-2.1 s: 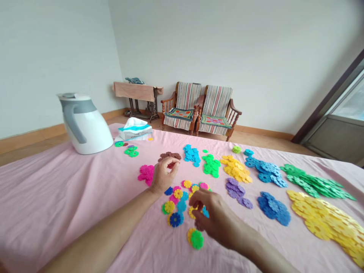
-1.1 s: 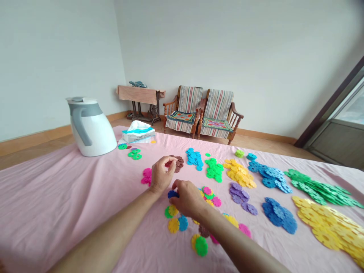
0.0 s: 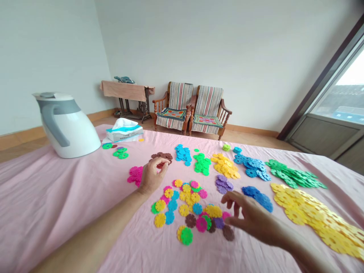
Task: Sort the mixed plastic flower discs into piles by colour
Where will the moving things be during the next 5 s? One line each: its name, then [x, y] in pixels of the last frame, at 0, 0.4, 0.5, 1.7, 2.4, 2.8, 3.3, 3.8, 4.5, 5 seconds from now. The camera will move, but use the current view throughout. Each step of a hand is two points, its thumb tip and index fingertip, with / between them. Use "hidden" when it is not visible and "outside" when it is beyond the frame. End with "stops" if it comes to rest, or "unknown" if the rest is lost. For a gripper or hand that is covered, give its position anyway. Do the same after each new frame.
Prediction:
purple flower disc: [219, 222] hidden hidden [216, 186] hidden hidden hidden hidden hidden hidden
brown flower disc: [229, 233] [229, 233] [229, 233] [229, 233] [224, 231] [197, 201] [194, 194] [179, 169] hidden hidden
brown flower disc: [212, 227] [212, 227] [212, 227] [212, 227] [212, 227] [189, 206] [192, 196] [170, 171] hidden hidden
pink flower disc: [201, 224] [192, 210] [180, 204] stops
left hand: [167, 164]/[169, 164] [169, 165]/[171, 165] [169, 165]/[171, 165] [177, 174]/[181, 177] [178, 173]/[181, 176] [179, 174]/[181, 177] [190, 191]/[192, 188] [178, 171]/[180, 172] [178, 178]/[178, 182] [189, 225]/[193, 222]
right hand: [230, 217]/[224, 207] [200, 214]/[197, 207] [194, 202]/[191, 198] [217, 184]/[217, 188] [230, 234]/[224, 230] [196, 211]/[191, 205] [198, 200]/[199, 201] [201, 189]/[199, 188] [208, 188]/[205, 189] [209, 188]/[205, 190]

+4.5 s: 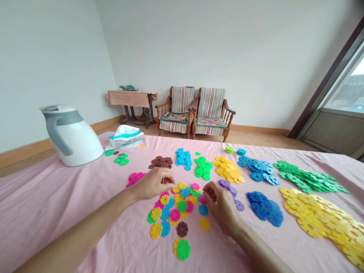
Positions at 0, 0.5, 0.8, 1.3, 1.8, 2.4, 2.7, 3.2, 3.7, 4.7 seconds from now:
brown flower disc: [182, 229] [183, 226] [178, 199] hidden hidden hidden hidden hidden hidden hidden
pink flower disc: [195, 187] [195, 187] [195, 187] [195, 187] [195, 187] [195, 187] [198, 185] [204, 193] [206, 201] [201, 205]
pink flower disc: [202, 199] [202, 199] [202, 199] [202, 199] [202, 199] [202, 199] [202, 199] [202, 199] [201, 202] [198, 209]
left hand: [175, 184]/[176, 189] [186, 237]/[190, 233] [179, 202]/[179, 202] [175, 194]/[175, 187] [189, 210]/[195, 201] [189, 197]/[194, 192] [182, 190]/[188, 190] [180, 194]/[185, 196] [181, 195]/[187, 197] [182, 196]/[187, 198]
right hand: [208, 194]/[204, 196] [208, 195]/[205, 197] [209, 195]/[205, 197] [211, 191]/[207, 194] [215, 186]/[213, 188] [204, 196]/[198, 194] [204, 190]/[194, 181] [205, 192]/[201, 191] [203, 205]/[204, 203] [202, 209]/[203, 206]

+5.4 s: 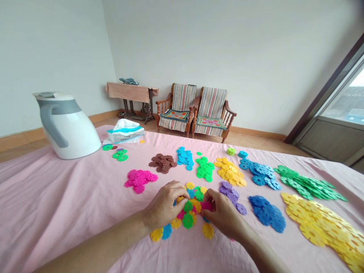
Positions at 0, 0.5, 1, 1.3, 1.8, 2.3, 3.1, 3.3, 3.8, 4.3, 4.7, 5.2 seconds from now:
pink flower disc: [206, 204] [197, 202] [170, 175] hidden hidden hidden hidden hidden hidden hidden hidden hidden
pink flower disc: [205, 206] [200, 203] [173, 175] hidden hidden hidden hidden hidden hidden hidden hidden hidden
pink flower disc: hidden hidden [175, 190] [175, 190] [175, 190] [164, 183] hidden hidden hidden hidden hidden hidden
pink flower disc: hidden hidden [163, 196] [163, 196] [163, 196] [163, 196] [163, 196] [163, 195] [139, 178] hidden hidden hidden
pink flower disc: hidden hidden [158, 208] [158, 208] [158, 208] [158, 208] [158, 208] [158, 208] [158, 208] [160, 209] [160, 208] [147, 202]
left hand: [185, 199]/[191, 201] [195, 206]/[198, 202] [171, 175]/[172, 176] [136, 171]/[140, 174] [175, 192]/[181, 188] [166, 180]/[167, 181] [158, 200]/[168, 198] [159, 197]/[165, 195] [139, 175]/[141, 178] [159, 216]/[161, 208] [159, 218]/[162, 206] [164, 214]/[165, 206]
right hand: [207, 211]/[208, 208] [196, 205]/[202, 207] [202, 197]/[202, 193] [206, 195]/[205, 192] [206, 195]/[205, 195] [206, 196]/[205, 197] stops

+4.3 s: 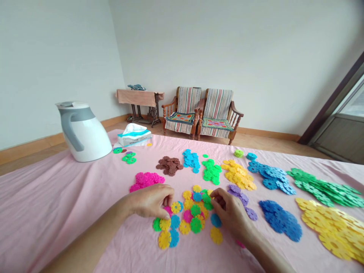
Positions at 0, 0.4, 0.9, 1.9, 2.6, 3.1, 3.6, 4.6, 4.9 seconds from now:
pink flower disc: [168, 210] [168, 210] [156, 203] [133, 191] stops
pink flower disc: [187, 216] [187, 216] [187, 216] [190, 215] [169, 177] hidden hidden hidden hidden
pink flower disc: hidden hidden hidden hidden [202, 215] [202, 215] [202, 215] [207, 219] [209, 220]
pink flower disc: hidden hidden hidden hidden hidden hidden hidden [191, 201] [190, 192]
left hand: [167, 217]/[169, 209] [167, 220]/[170, 207] [171, 216]/[173, 208] [192, 229]/[194, 218] [167, 174]/[166, 181] [155, 169]/[156, 172] [192, 201]/[200, 200] [189, 201]/[191, 201] [188, 192]/[189, 194]
right hand: [214, 201]/[211, 202] [214, 201]/[211, 202] [214, 201]/[211, 202] [214, 201]/[210, 202] [214, 202]/[210, 203] [214, 203]/[211, 205] [206, 213]/[201, 211] [214, 225]/[205, 223] [220, 222]/[208, 215]

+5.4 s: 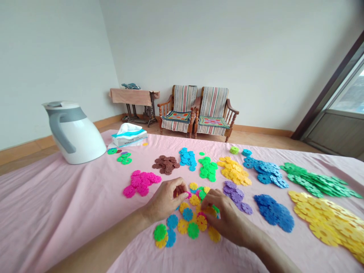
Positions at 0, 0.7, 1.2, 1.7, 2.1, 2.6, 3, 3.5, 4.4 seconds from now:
pink flower disc: [237, 237] [237, 237] [237, 237] [237, 237] [237, 237] [237, 237] [237, 237] [223, 209] [157, 175]
pink flower disc: [201, 215] [197, 224] [200, 203] [194, 208] [146, 174] hidden hidden hidden hidden
pink flower disc: [188, 195] [188, 195] [194, 201] [189, 204] [144, 173] hidden hidden hidden hidden
pink flower disc: hidden hidden hidden hidden [198, 194] [198, 194] [197, 193] [206, 195] [154, 176]
left hand: [187, 194]/[188, 196] [187, 193]/[186, 195] [194, 200]/[192, 200] [195, 207]/[195, 207] [148, 175]/[149, 178] [171, 183]/[176, 184] [198, 197]/[202, 195] [207, 194]/[205, 193] [157, 173]/[157, 172]
right hand: [208, 212]/[203, 215] [203, 232]/[197, 232] [200, 206]/[198, 191] [195, 213]/[192, 196] [209, 194]/[208, 187] [213, 196]/[210, 196] [231, 215]/[228, 210] [225, 209]/[225, 208] [216, 192]/[215, 193]

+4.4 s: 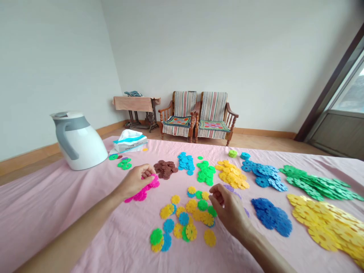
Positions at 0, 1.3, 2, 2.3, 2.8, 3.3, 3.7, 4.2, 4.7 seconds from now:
light blue flower disc: [184, 219] [185, 218] [188, 206] [195, 203] [194, 192] [184, 155] hidden hidden hidden
light blue flower disc: hidden [209, 215] [208, 211] [201, 206] [195, 192] [186, 157] hidden hidden hidden
light blue flower disc: [191, 195] [191, 195] [191, 195] [191, 195] [191, 195] [191, 195] [190, 193] [191, 189] [191, 172]
left hand: [155, 178]/[155, 177] [183, 219]/[187, 213] [186, 205]/[189, 204] [195, 202]/[195, 201] [193, 191]/[191, 190] [186, 160]/[187, 158] [189, 197]/[189, 192] [189, 189]/[190, 186] [183, 172]/[183, 172]
right hand: [212, 196]/[211, 197] [218, 216]/[209, 210] [214, 216]/[215, 212] [208, 207]/[210, 208] [208, 194]/[211, 201] [212, 195]/[213, 200] [212, 196]/[213, 201] [212, 197]/[212, 202] [212, 199]/[211, 202]

